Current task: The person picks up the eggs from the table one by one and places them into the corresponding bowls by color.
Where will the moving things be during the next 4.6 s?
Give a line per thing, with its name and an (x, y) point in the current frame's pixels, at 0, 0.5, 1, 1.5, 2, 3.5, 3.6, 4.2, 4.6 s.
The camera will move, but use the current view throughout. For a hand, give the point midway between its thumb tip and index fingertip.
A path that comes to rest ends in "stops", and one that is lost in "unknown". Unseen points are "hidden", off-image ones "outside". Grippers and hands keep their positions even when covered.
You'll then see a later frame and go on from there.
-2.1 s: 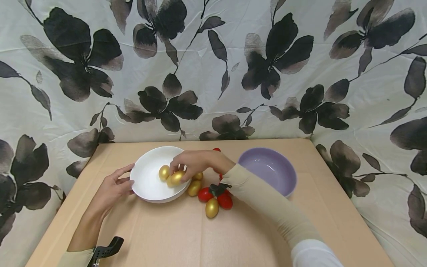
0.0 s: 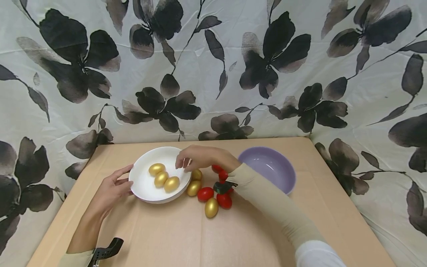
right hand: (179, 171) (188, 163) (195, 161) (200, 165) (199, 168) stops

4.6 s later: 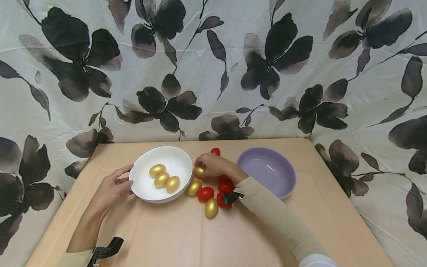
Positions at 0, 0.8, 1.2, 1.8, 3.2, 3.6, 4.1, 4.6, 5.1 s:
gold egg: (199, 172) (202, 165) (201, 163) (200, 161) (190, 159) (186, 161) (182, 162) (178, 165) (176, 167)
right hand: (196, 172) (199, 167) (199, 165) (198, 162) (187, 162) (184, 162) (179, 163) (175, 166) (174, 168)

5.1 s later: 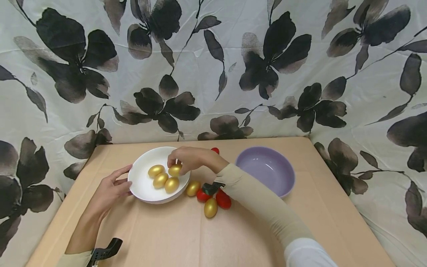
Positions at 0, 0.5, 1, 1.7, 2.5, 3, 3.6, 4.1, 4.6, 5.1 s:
gold egg: (193, 188) (193, 188) (193, 188) (193, 188) (193, 188) (193, 188) (192, 188) (196, 183) (197, 182) (198, 180)
right hand: (174, 172) (172, 174) (176, 174) (184, 171) (193, 176) (195, 183) (191, 189) (194, 185) stops

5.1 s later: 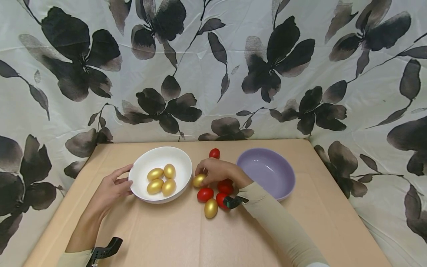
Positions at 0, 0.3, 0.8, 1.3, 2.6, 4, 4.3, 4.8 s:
gold egg: (199, 180) (200, 178) (200, 175) (200, 171) (186, 167) (178, 176) stops
right hand: (197, 182) (197, 180) (198, 176) (198, 173) (184, 168) (178, 176) (178, 175) (184, 171)

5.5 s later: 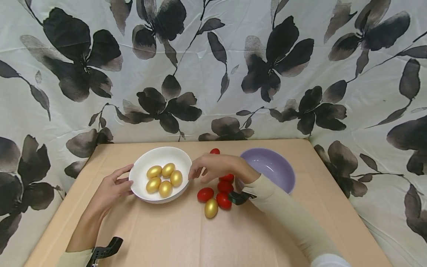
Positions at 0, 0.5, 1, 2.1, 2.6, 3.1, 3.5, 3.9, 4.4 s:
gold egg: (211, 208) (211, 208) (211, 208) (209, 211) (209, 212) (208, 209) (206, 205) (206, 200) (206, 195)
right hand: (193, 183) (199, 193) (204, 203) (205, 214) (206, 216) (204, 212) (203, 210) (203, 204) (202, 199)

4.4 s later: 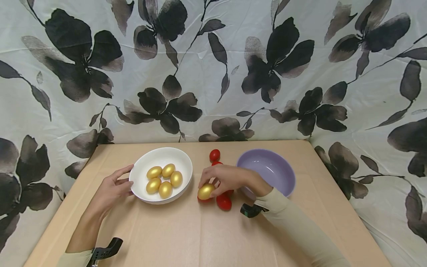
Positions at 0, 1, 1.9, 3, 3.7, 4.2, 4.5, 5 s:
gold egg: (206, 191) (196, 179) (185, 174) (176, 177) (176, 179) (176, 185) stops
right hand: (203, 195) (194, 182) (182, 175) (173, 178) (174, 179) (175, 175) (180, 171) (193, 164)

